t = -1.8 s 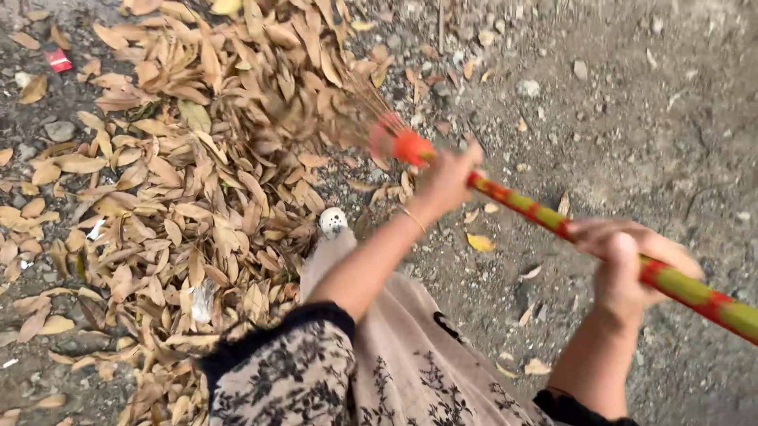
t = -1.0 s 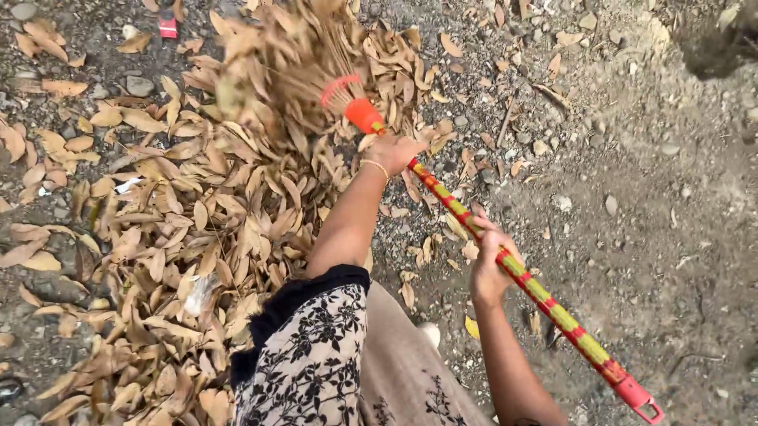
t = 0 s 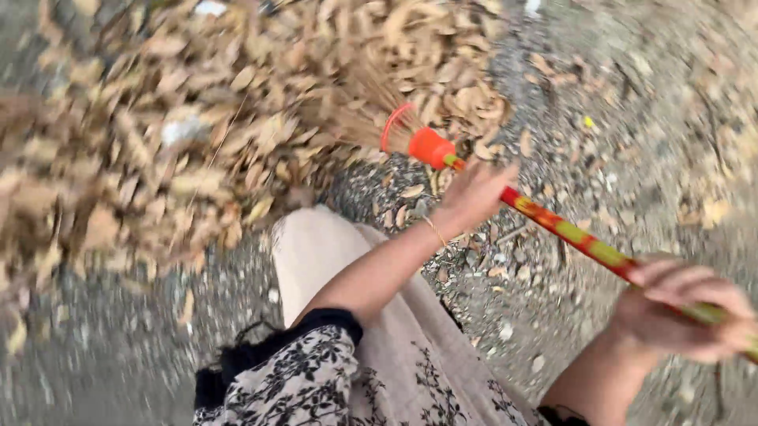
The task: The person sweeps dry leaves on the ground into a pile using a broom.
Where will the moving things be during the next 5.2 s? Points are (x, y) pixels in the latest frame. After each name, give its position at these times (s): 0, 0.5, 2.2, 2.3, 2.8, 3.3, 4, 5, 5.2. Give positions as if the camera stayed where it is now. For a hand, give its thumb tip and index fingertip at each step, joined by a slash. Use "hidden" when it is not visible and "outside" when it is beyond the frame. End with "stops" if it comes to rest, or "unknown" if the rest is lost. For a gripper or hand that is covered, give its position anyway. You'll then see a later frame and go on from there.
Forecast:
broom with red and yellow handle: (527, 207) (382, 257) (527, 223) (556, 230) (423, 273) (549, 255) (485, 208) (570, 230) (540, 261)
pile of dry leaves: (249, 112) (235, 163) (231, 194) (222, 196) (237, 184) (234, 209) (252, 150) (277, 139) (278, 133)
left hand: (497, 191)/(511, 169) (365, 236)/(361, 229) (514, 200)/(524, 199) (531, 214)/(541, 217) (400, 253)/(402, 243) (531, 232)/(529, 230) (474, 180)/(475, 173) (555, 213)/(553, 212) (515, 249)/(512, 249)
right hand: (722, 316)/(675, 291) (409, 283)/(420, 296) (579, 292)/(582, 303) (682, 297)/(678, 322) (447, 309)/(467, 321) (681, 378)/(682, 385) (500, 252)/(511, 265) (638, 313)/(643, 329) (700, 329)/(703, 335)

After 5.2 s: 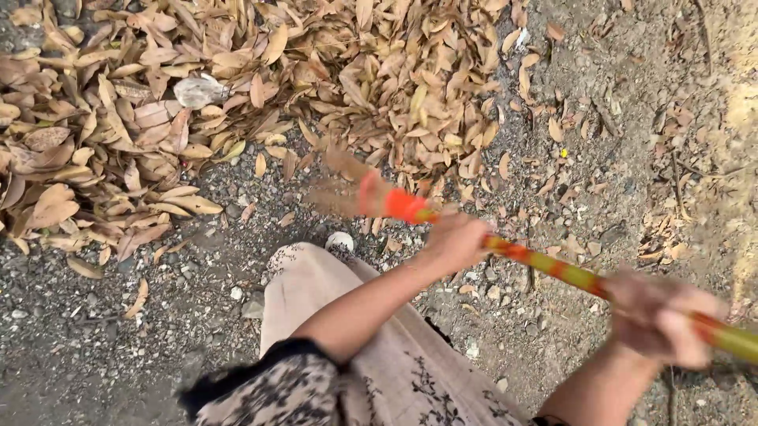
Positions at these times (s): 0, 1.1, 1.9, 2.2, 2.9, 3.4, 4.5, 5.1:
broom with red and yellow handle: (507, 248) (416, 161) outside (452, 70) (441, 75) (304, 174) (350, 206) (218, 269)
pile of dry leaves: (255, 95) (264, 46) outside outside outside (172, 66) (184, 139) (90, 193)
left hand: (484, 240)/(482, 240) (386, 156)/(388, 154) (496, 9)/(510, 3) (422, 74)/(431, 72) (425, 78)/(435, 75) (286, 163)/(288, 159) (346, 195)/(342, 184) (220, 268)/(214, 263)
right hand: (654, 313)/(657, 323) (468, 149)/(463, 171) outside/(540, 9) (649, 100)/(629, 126) (517, 119)/(525, 128) (324, 176)/(341, 191) (353, 244)/(356, 253) (264, 248)/(288, 265)

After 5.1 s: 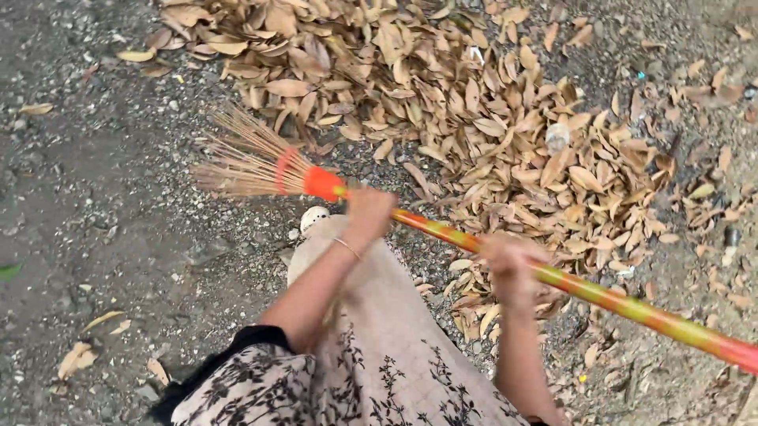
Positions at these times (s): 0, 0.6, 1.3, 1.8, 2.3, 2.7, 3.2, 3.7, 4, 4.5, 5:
broom with red and yellow handle: (420, 222) (482, 214) (381, 139) (434, 114) (377, 63) outside (290, 0) outside outside outside (313, 77)
pile of dry leaves: (456, 124) (392, 74) (396, 62) (380, 26) (423, 30) outside outside outside outside outside outside
left hand: (390, 216)/(390, 211) (482, 214)/(490, 214) (377, 145)/(389, 136) (421, 132)/(426, 126) (366, 83)/(366, 69) (417, 9)/(424, 3) (318, 56)/(323, 41) outside outside (305, 6)/(317, 1) (325, 100)/(328, 96)
right hand: (512, 250)/(510, 274) (508, 247)/(504, 250) (362, 126)/(364, 144) (616, 115)/(605, 167) (397, 31)/(393, 39) outside outside outside outside outside (291, 28)/(285, 53)

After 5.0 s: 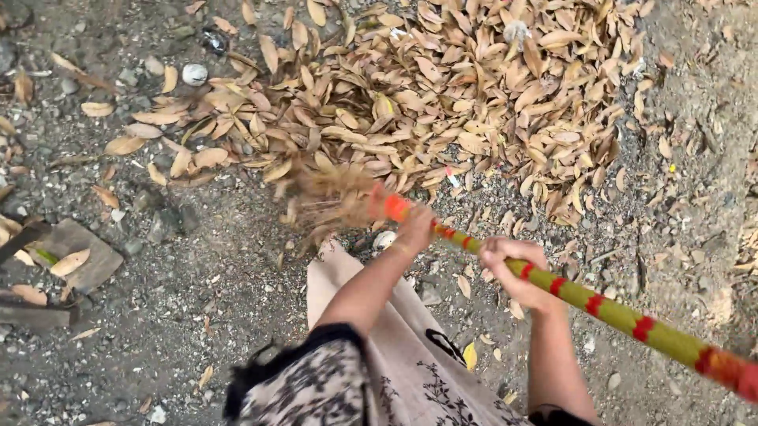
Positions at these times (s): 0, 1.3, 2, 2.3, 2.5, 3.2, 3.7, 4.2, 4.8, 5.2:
broom with red and yellow handle: (456, 238) (558, 195) (574, 214) (626, 211) (538, 213) (530, 144) (264, 151) (279, 80) (269, 106) (262, 113)
pile of dry leaves: (432, 95) (458, 96) (468, 82) (488, 83) (475, 75) (457, 72) (367, 37) outside outside outside
left hand: (434, 224)/(434, 220) (542, 171)/(546, 168) (555, 204)/(553, 204) (599, 205)/(604, 201) (504, 215)/(507, 211) (503, 138)/(508, 138) (258, 162)/(252, 150) (314, 108)/(318, 95) (299, 125)/(297, 118) (285, 138)/(287, 136)
right hand: (483, 255)/(494, 271) (580, 230)/(592, 245) (602, 246)/(620, 258) (743, 286)/(748, 302) (670, 238)/(672, 249) (610, 187)/(620, 200) (282, 148)/(287, 154) (264, 74)/(289, 98) (219, 104)/(244, 118) (304, 87)/(338, 119)

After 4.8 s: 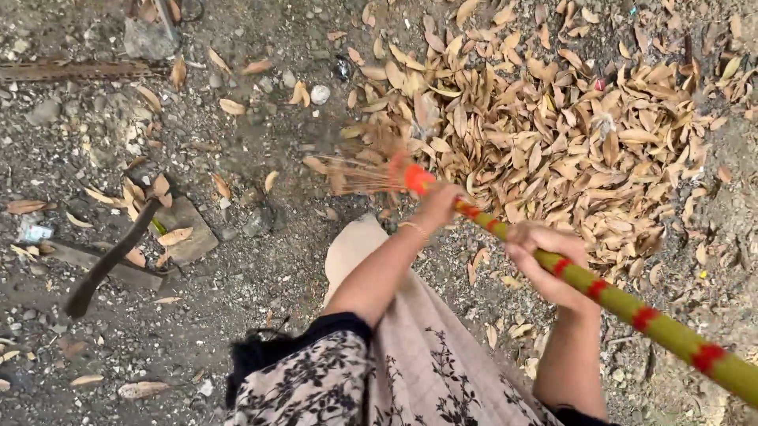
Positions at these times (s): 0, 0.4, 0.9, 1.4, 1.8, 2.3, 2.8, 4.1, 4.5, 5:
broom with red and yellow handle: (476, 215) (508, 248) (537, 230) (529, 223) (606, 183) (718, 162) (620, 150) outside outside outside
pile of dry leaves: (545, 142) (544, 150) (566, 147) (619, 131) (681, 88) (740, 47) (688, 69) outside outside outside
left hand: (458, 210)/(459, 204) (483, 245)/(484, 243) (523, 216)/(526, 215) (496, 215)/(498, 216) (585, 173)/(581, 177) (682, 165)/(684, 166) (583, 152)/(585, 148) (684, 20)/(688, 17) (558, 23)/(561, 20) outside
right hand: (510, 255)/(526, 271) (648, 318)/(650, 333) (563, 295)/(577, 309) (583, 239)/(588, 254) (635, 187)/(647, 203) outside (664, 152)/(676, 169) outside outside outside

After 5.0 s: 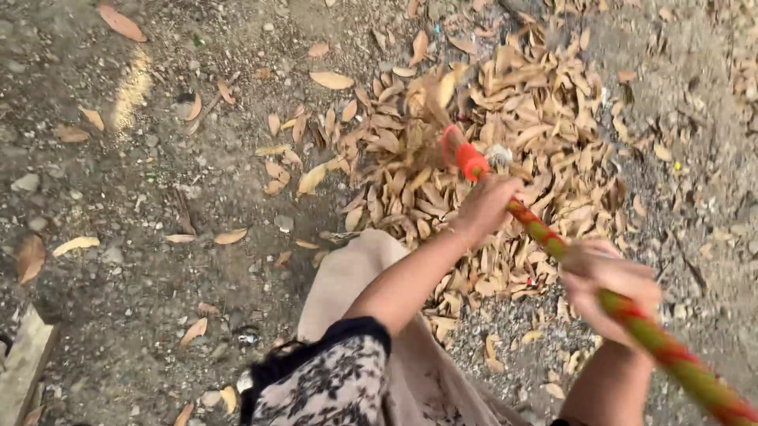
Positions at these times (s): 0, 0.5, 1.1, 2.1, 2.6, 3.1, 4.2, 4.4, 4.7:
broom with red and yellow handle: (527, 218) (382, 195) (410, 118) (410, 1) outside outside hidden hidden hidden
pile of dry leaves: (491, 166) (462, 126) (430, 38) outside outside outside hidden hidden outside
left hand: (502, 201)/(510, 199) (359, 199)/(355, 194) (396, 135)/(400, 134) (385, 33)/(391, 33) (512, 41)/(520, 33) outside unknown
right hand: (569, 274)/(577, 285) (415, 187)/(426, 198) (487, 121)/(495, 148) outside outside unknown

